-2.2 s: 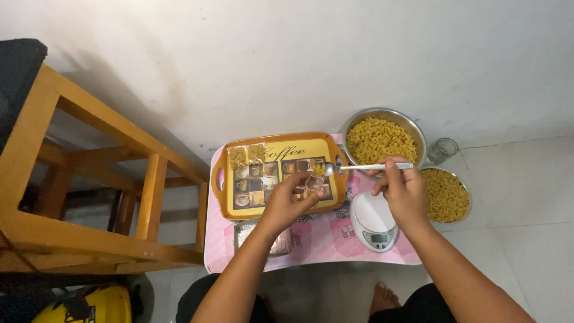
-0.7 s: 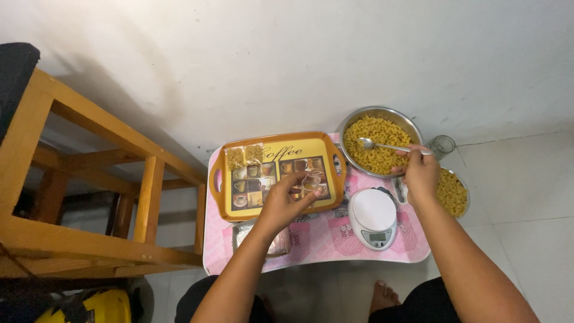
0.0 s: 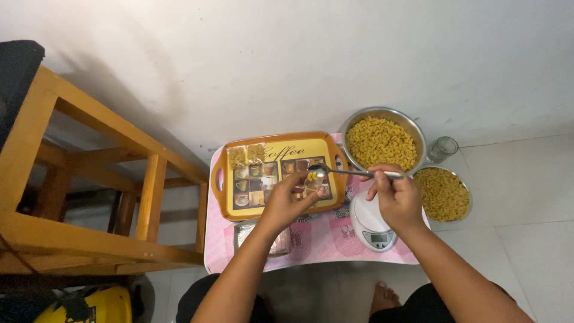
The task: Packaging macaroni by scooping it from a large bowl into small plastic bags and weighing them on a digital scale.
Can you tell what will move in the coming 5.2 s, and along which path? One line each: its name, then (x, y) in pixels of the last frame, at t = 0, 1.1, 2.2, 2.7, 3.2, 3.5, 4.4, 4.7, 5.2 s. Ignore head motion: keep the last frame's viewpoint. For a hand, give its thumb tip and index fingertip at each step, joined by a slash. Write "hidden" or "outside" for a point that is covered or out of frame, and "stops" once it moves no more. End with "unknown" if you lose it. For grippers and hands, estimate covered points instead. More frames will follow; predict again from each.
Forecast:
long metal spoon: (355, 172) (388, 151) (386, 151) (391, 147) (355, 170) (375, 153) (384, 150) (385, 150) (389, 150)
right hand: (376, 170)/(366, 171) (408, 152)/(401, 149) (407, 155)/(399, 151) (415, 151)/(406, 148) (377, 168)/(367, 168) (395, 158)/(384, 156) (403, 152)/(396, 150) (407, 153)/(400, 150) (412, 153)/(404, 150)

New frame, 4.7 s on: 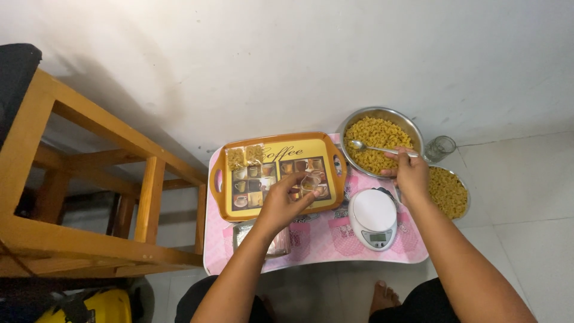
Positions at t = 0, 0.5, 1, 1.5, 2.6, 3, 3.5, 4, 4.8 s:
long metal spoon: (383, 150) (387, 150) (382, 151) (385, 150) (362, 160) (374, 151) (397, 149) (393, 141) (393, 141)
small clear plastic bag: (309, 186) (309, 186) (308, 187) (308, 187) (309, 186) (307, 182) (305, 185) (325, 193) (370, 207)
left hand: (315, 196)/(308, 177) (317, 196)/(308, 176) (316, 197)/(308, 179) (316, 198)/(307, 178) (317, 196)/(308, 178) (315, 193)/(305, 174) (314, 196)/(306, 178) (342, 198)/(326, 186) (365, 197)/(365, 193)
right hand: (405, 152)/(398, 149) (409, 152)/(402, 149) (403, 154)/(397, 151) (407, 153)/(401, 151) (392, 158)/(381, 157) (398, 155)/(388, 151) (417, 152)/(419, 152) (369, 184)/(371, 173) (378, 197)/(376, 194)

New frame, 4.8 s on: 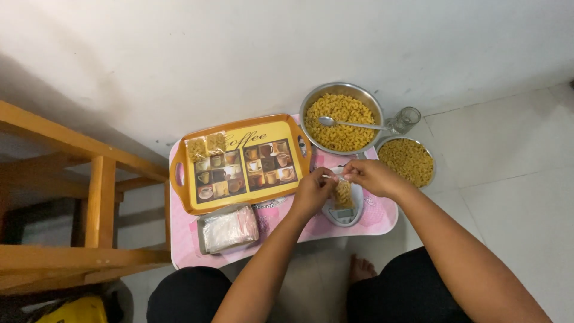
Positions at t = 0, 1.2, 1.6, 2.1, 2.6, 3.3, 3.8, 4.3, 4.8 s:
small clear plastic bag: (342, 191) (336, 176) (328, 176) (328, 177) (338, 180) (341, 185) stops
left hand: (335, 182)/(335, 178) (331, 173)/(332, 170) (322, 169)/(323, 167) (319, 168)/(321, 167) (326, 166)/(328, 162) (330, 171)/(329, 169) (322, 171)/(319, 162) (316, 168)/(311, 159) (319, 170)/(314, 161)
right hand: (347, 180)/(346, 177) (356, 209)/(369, 209) (351, 214)/(367, 214) (350, 212)/(366, 214) (349, 170)/(350, 162) (349, 172)/(347, 175) (351, 167)/(349, 164) (361, 164)/(357, 160) (360, 164)/(357, 159)

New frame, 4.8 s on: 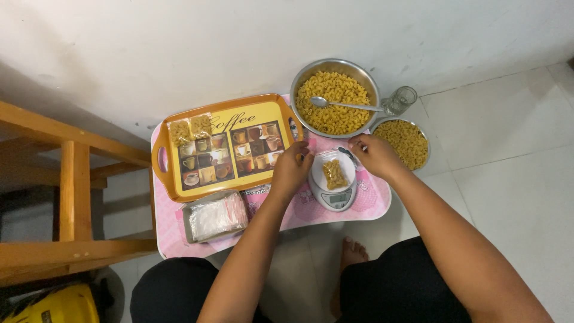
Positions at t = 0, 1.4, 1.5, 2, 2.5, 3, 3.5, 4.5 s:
long metal spoon: (347, 105) (347, 105) (347, 105) (347, 105) (347, 105) (347, 105) (348, 113) (303, 154)
small clear plastic bag: (334, 173) (327, 162) (320, 157) (290, 159) (267, 167) (267, 170) (267, 172) (275, 177)
left hand: (312, 155)/(307, 146) (318, 162)/(319, 147) (317, 161)/(311, 141) (302, 172)/(286, 145) (279, 178)/(264, 155) (280, 184)/(266, 157) (283, 186)/(268, 158) (287, 191)/(274, 160)
right hand: (354, 149)/(351, 144) (340, 163)/(341, 161) (336, 163)/(336, 162) (295, 166)/(304, 171) (352, 116)/(362, 103) (364, 110)/(369, 110) (377, 103)/(371, 104) (324, 139)/(317, 144)

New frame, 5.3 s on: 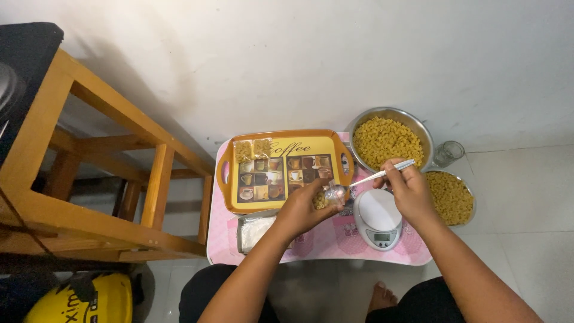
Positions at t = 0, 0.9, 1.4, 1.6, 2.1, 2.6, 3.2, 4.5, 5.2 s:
long metal spoon: (370, 178) (368, 177) (388, 164) (409, 148) (413, 148) (396, 144) stops
small clear plastic bag: (328, 197) (327, 196) (324, 189) (320, 186) (322, 188) (334, 197) (371, 201) stops
left hand: (340, 211)/(331, 183) (340, 211)/(330, 181) (341, 207)/(326, 179) (330, 195)/(324, 175) (321, 184)/(323, 185) (330, 190)/(332, 190) (365, 186)/(362, 185) (358, 179)/(350, 173) (367, 189)/(368, 177)
right hand: (387, 167)/(379, 173) (387, 166)/(377, 171) (410, 155)/(401, 156) (425, 148)/(417, 148) (432, 152)/(421, 146) (435, 151)/(452, 145) (380, 192)/(376, 187) (395, 180)/(400, 185) (385, 195)/(385, 185)

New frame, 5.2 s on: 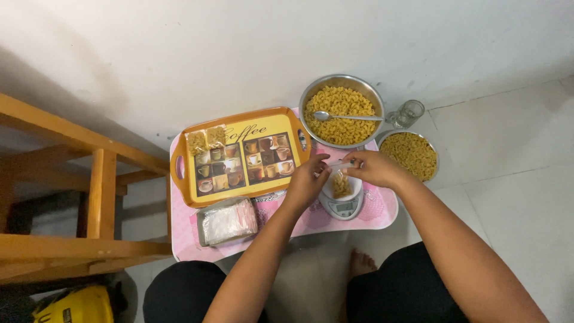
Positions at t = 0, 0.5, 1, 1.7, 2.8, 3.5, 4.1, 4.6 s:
small clear plastic bag: (339, 181) (309, 177) (293, 183) (292, 188) (294, 192) (290, 194) (293, 189) (292, 187)
left hand: (328, 171)/(328, 158) (311, 180)/(304, 158) (289, 183)/(290, 177) (284, 183)/(286, 179) (288, 186)/(290, 181) (278, 187)/(284, 183) (298, 208)/(294, 191) (298, 207)/(298, 197)
right hand: (349, 173)/(348, 163) (319, 176)/(317, 170) (300, 183)/(300, 175) (294, 183)/(294, 174) (293, 181)/(294, 175) (294, 183)/(294, 179) (296, 180)/(297, 168) (298, 176)/(295, 174)

